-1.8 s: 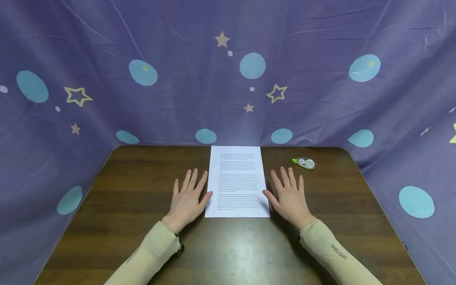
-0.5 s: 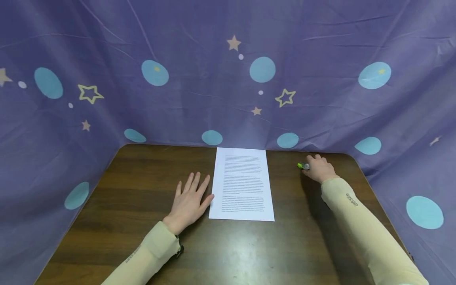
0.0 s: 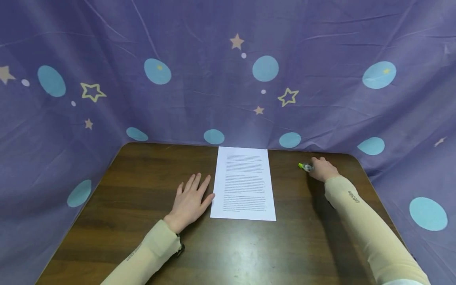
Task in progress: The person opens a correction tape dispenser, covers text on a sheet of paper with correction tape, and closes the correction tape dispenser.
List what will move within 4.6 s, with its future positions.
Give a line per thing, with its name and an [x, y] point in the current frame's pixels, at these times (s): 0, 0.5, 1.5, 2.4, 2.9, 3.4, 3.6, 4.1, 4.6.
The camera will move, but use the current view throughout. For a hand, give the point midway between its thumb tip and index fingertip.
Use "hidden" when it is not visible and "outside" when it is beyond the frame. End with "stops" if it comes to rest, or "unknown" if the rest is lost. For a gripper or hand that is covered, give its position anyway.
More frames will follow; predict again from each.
green and clear correction tape dispenser: [309, 168] [300, 173] [258, 190] [253, 194] [254, 193] [252, 191] [251, 189] [246, 189] [251, 174]
left hand: [206, 185] [207, 186] [211, 185] [237, 197] [236, 197] [239, 197] [239, 194] [238, 194] [228, 186]
right hand: [306, 167] [298, 176] [256, 195] [250, 198] [248, 196] [245, 195] [242, 193] [238, 193] [241, 176]

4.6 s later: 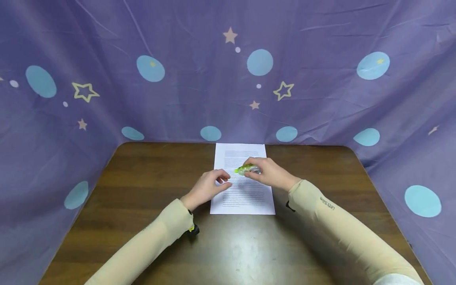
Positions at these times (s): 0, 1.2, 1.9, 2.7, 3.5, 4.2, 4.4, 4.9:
green and clear correction tape dispenser: [248, 169] [230, 149] [229, 148] [232, 148] [241, 147] [248, 147] [249, 147] [254, 148]
left hand: [226, 182] [218, 163] unknown
right hand: [239, 172] [224, 149] [224, 150] [227, 150] [236, 150] [243, 150] [244, 149] [250, 149]

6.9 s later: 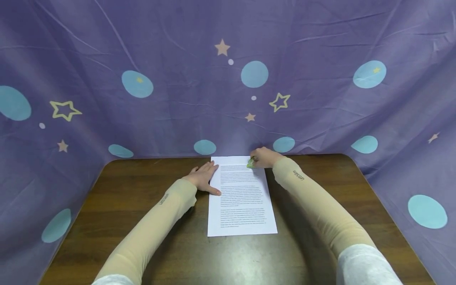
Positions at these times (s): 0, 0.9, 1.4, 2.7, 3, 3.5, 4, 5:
green and clear correction tape dispenser: [252, 162] [250, 163] [251, 162] [261, 162] [249, 163] [230, 164] [225, 165] [233, 164]
right hand: [247, 164] [246, 165] [247, 164] [257, 165] [246, 165] [227, 166] [220, 167] [232, 167]

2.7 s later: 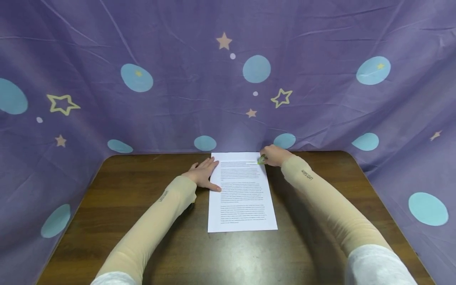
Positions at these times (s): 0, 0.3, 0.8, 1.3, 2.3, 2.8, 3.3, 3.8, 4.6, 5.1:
green and clear correction tape dispenser: [261, 159] [250, 159] [231, 160] [225, 161] [234, 161] [243, 160] [251, 161] [259, 160] [263, 160] [244, 162]
right hand: [258, 162] [247, 161] [227, 162] [221, 164] [232, 163] [240, 163] [248, 163] [254, 163] [258, 163] [241, 165]

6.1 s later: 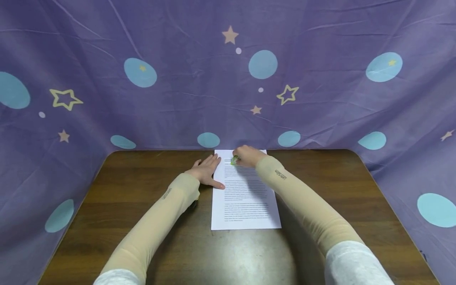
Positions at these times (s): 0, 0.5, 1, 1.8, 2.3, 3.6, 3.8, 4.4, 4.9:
green and clear correction tape dispenser: [234, 160] [237, 160] [245, 160] [259, 160] [258, 162] [253, 163] [254, 162] [261, 163] [266, 163]
right hand: [231, 162] [234, 162] [243, 161] [257, 161] [255, 163] [252, 164] [254, 163] [260, 164] [263, 164]

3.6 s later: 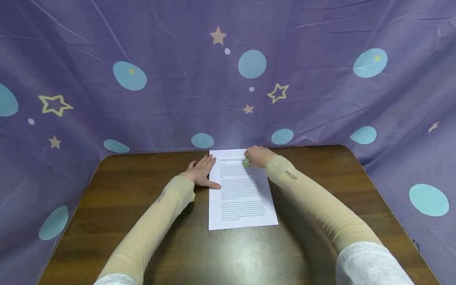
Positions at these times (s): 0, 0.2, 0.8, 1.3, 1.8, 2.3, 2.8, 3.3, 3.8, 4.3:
green and clear correction tape dispenser: [247, 162] [248, 161] [255, 162] [260, 161] [261, 161] [253, 162] [234, 163] [225, 164] stops
right hand: [246, 163] [248, 162] [254, 163] [257, 163] [259, 163] [251, 163] [231, 165] [222, 166] stops

